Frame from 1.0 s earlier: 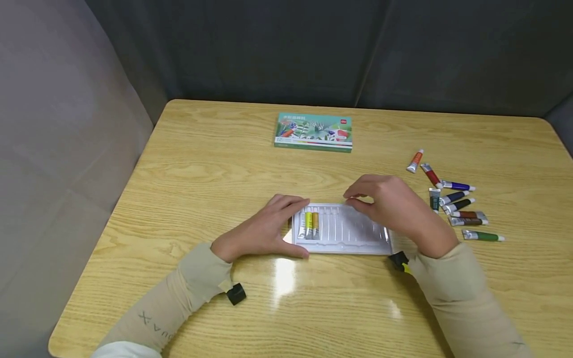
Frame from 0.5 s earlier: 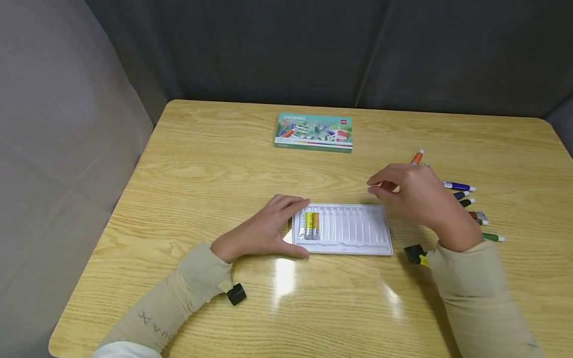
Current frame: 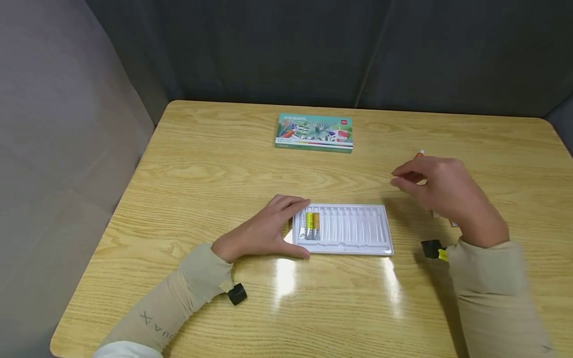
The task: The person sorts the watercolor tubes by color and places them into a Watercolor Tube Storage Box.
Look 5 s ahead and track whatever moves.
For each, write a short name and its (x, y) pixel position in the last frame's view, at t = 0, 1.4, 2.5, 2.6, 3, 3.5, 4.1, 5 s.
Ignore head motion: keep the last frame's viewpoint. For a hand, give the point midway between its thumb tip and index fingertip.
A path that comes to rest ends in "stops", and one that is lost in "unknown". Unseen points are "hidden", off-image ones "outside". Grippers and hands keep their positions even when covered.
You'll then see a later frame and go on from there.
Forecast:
orange paint tube: (418, 156) (418, 156) (418, 156) (418, 156) (418, 156) (418, 156) (411, 159) (400, 168)
right hand: (399, 181) (442, 174) (446, 175) (446, 175) (440, 171) (432, 159) (418, 158) (402, 169)

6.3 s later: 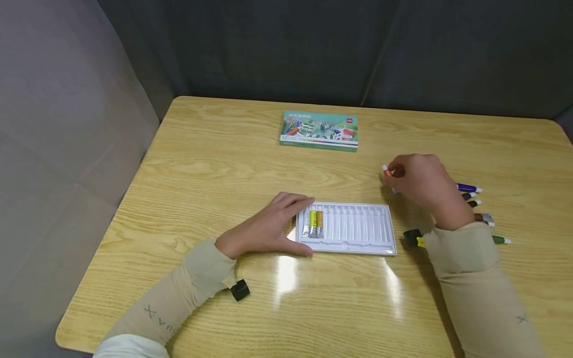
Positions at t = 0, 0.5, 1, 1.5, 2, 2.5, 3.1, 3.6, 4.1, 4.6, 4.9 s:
orange paint tube: (389, 176) (370, 186) (351, 195) (336, 208) (326, 214) (326, 217) stops
right hand: (391, 176) (373, 185) (353, 196) (340, 204) (332, 210) (332, 213) (330, 216) (331, 219) (335, 211) (358, 190) (385, 175)

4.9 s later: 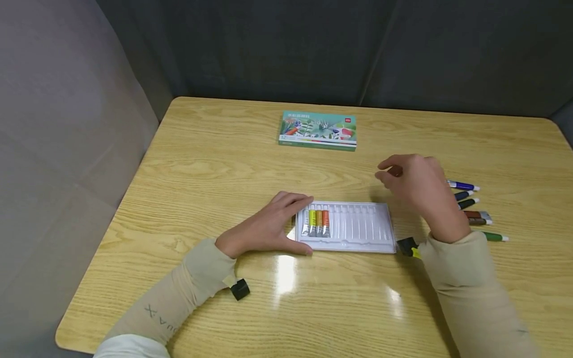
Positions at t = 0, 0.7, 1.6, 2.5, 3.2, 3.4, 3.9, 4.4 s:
red paint tube: (435, 176) (435, 176) (436, 174) (439, 169) (431, 169) (416, 171) (397, 179) (384, 182)
right hand: (383, 173) (432, 164) (440, 177) (441, 172) (430, 172) (418, 174) (397, 184) (383, 191)

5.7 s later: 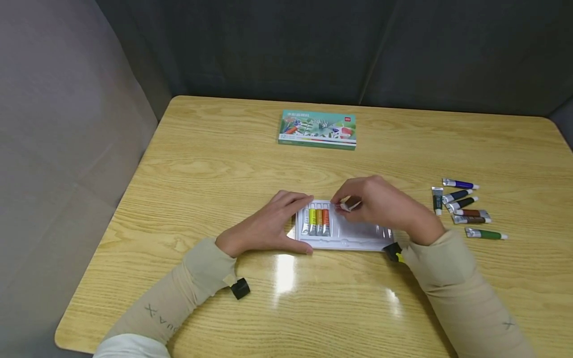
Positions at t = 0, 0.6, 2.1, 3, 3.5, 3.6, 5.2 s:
red paint tube: (341, 207) (335, 213) (331, 218) stops
right hand: (345, 210) (339, 216) (334, 225) (338, 226) (339, 231) (340, 230) (339, 226)

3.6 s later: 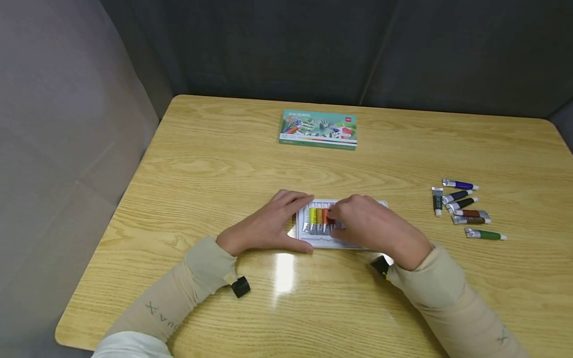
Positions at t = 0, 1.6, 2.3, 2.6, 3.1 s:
right hand: (341, 229) (340, 225) (342, 217) (343, 214) (357, 205)

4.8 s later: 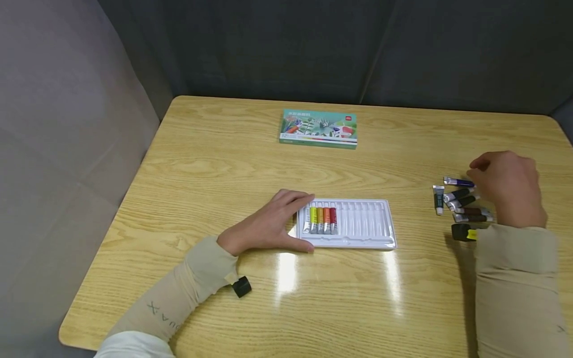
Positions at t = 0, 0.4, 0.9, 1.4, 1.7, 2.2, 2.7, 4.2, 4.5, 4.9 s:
blue paint tube: (462, 182) (460, 182) (461, 180) (456, 177) (441, 174) (409, 172) (385, 181) (346, 207) (342, 212) (341, 217)
right hand: (477, 172) (466, 179) (464, 183) (458, 181) (439, 176) (408, 173) (386, 185) (347, 213) stops

